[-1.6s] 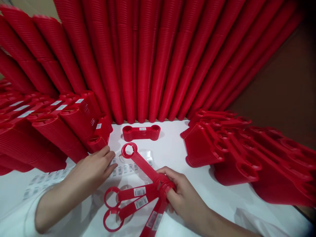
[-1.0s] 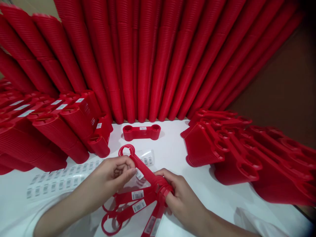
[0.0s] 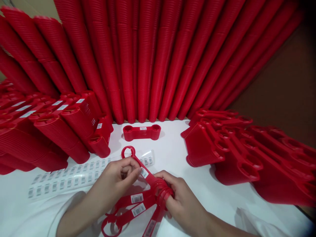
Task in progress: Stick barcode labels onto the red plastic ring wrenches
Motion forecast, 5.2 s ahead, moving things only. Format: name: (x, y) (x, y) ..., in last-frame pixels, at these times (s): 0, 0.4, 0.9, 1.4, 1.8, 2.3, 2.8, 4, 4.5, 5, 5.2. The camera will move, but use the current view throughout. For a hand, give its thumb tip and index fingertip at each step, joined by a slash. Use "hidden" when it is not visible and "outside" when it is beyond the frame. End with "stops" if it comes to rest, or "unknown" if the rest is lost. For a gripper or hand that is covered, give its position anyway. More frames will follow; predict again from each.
barcode label sheet: (86, 176) (86, 176) (86, 176) (86, 176) (113, 169) (82, 175) (82, 175) (82, 175) (108, 172) (107, 169) (83, 183)
white barcode label: hidden hidden hidden hidden hidden (135, 179) (142, 174) (139, 185) hidden hidden hidden
left hand: (142, 167)/(137, 178) (145, 175)/(133, 173) (123, 155)/(123, 152) (119, 172)/(115, 178) (112, 161)/(109, 160) (132, 174)/(124, 186) (141, 169)/(134, 180) (123, 166)/(118, 173) (110, 160)/(108, 161) (111, 164)/(106, 171) (134, 171)/(129, 183)
right hand: (158, 194)/(148, 188) (157, 197)/(146, 192) (159, 196)/(149, 190) (161, 192)/(152, 184) (162, 191)/(152, 183) (161, 192)/(151, 185) (160, 197)/(150, 188) (161, 194)/(151, 185) (158, 196)/(148, 185) (159, 195)/(149, 186) (158, 198)/(147, 190)

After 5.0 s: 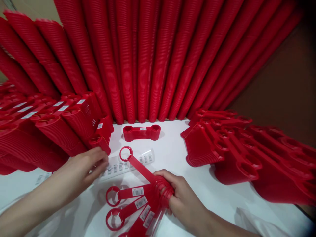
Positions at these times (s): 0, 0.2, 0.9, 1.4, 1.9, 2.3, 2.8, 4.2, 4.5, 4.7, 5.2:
bunch of red ring wrenches: (147, 194) (146, 197) (147, 200) (145, 204) (136, 202) (139, 202) (138, 132) (139, 133) (137, 134) (138, 133) (136, 129)
barcode label sheet: (108, 169) (82, 191) stops
left hand: (111, 164)/(106, 171) (134, 171)/(130, 182) (139, 170)/(134, 182) (137, 171)/(134, 162) (121, 200)/(125, 195) (127, 221)/(133, 203) (134, 128)/(132, 121) (125, 140)/(129, 138) (122, 142)/(126, 138) (123, 141)/(125, 137) (128, 136)/(126, 132)
right hand: (159, 194)/(149, 185) (158, 197)/(147, 189) (157, 200)/(144, 191) (155, 199)/(144, 193) (160, 189)/(149, 181) (161, 202)/(148, 192) (147, 133)/(146, 134) (127, 162)/(123, 167) (131, 163)/(132, 171) (127, 162)/(128, 164) (158, 117)/(152, 112)

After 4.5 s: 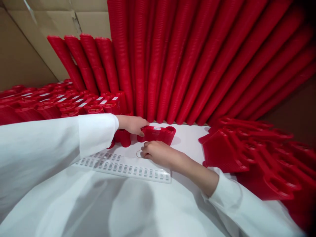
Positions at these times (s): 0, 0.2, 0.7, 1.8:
thin rubber band: (140, 154) (142, 151) hidden (171, 137)
left hand: (143, 135)/(146, 133) (144, 135)/(145, 132) (149, 131)/(146, 128) (152, 128)/(148, 130)
right hand: (149, 155)/(149, 161) (147, 152)/(148, 153) (179, 117)/(174, 111) (164, 147)/(170, 121)

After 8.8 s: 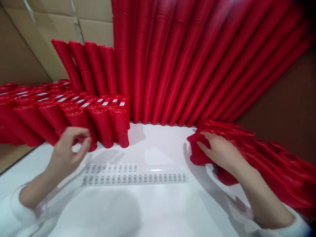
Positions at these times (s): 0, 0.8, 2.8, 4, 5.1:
barcode label sheet: (134, 175) hidden (158, 169) stops
stack of unlabeled red ring wrenches: (200, 149) (171, 142) (163, 144) (163, 142) (169, 142)
bunch of red ring wrenches: hidden hidden hidden (164, 128) (158, 147)
right hand: (199, 143)/(198, 136) (165, 142)/(169, 129) (169, 141)/(167, 140) (165, 134)/(167, 136) (178, 168)/(161, 163)

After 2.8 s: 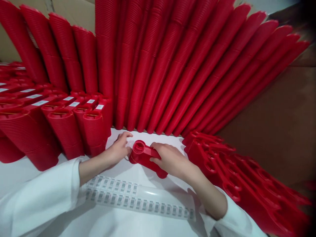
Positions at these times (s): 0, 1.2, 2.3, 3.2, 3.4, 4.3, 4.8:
barcode label sheet: (138, 199) (138, 199) (138, 199) (137, 204) (136, 206) stops
stack of unlabeled red ring wrenches: (148, 159) (148, 159) (154, 161) stops
bunch of red ring wrenches: hidden (150, 143) (141, 175) (149, 175) (150, 176) (148, 185) (148, 182)
left hand: (132, 148)/(133, 138) (147, 144)/(142, 119) (143, 142)/(140, 144) (140, 184)/(136, 192) (148, 174)/(143, 182) (151, 178)/(143, 174) (132, 157)/(134, 154)
right hand: (155, 157)/(153, 155) (150, 151)/(153, 154) (165, 211)/(143, 198) (158, 198)/(152, 193) (159, 199)/(156, 198) (158, 205)/(156, 205) (162, 201)/(156, 199)

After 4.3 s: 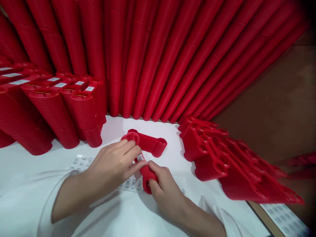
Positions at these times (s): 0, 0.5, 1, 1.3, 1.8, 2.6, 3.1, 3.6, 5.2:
barcode label sheet: (129, 184) (129, 184) (129, 175) (131, 173) (128, 178) (128, 178) (126, 173) (124, 168) (92, 159)
bunch of red ring wrenches: (142, 165) (142, 161) (141, 168) (143, 167) (142, 171) (140, 174) (142, 165) (140, 165) (139, 174)
white barcode label: (140, 159) (141, 160) (128, 187) (130, 183) (128, 186) (126, 191) (132, 180) (131, 181) (125, 191)
white barcode label: hidden hidden hidden hidden (140, 162) (137, 164) (134, 171) (132, 175) (127, 184)
left hand: (145, 158)/(137, 155) (125, 138)/(128, 136) (120, 168)/(123, 170) (125, 165)/(120, 173) (142, 160)/(136, 165) (133, 149)/(126, 144) (118, 152)/(115, 157) (127, 159)/(119, 169) (134, 162)/(127, 169)
right hand: (152, 181)/(150, 181) (155, 177)/(150, 176) (153, 183)/(150, 180) (153, 179)/(151, 178) (152, 183)/(148, 181) (150, 185)/(144, 183) (154, 179)/(147, 175) (153, 179)/(150, 177) (149, 185)/(142, 182)

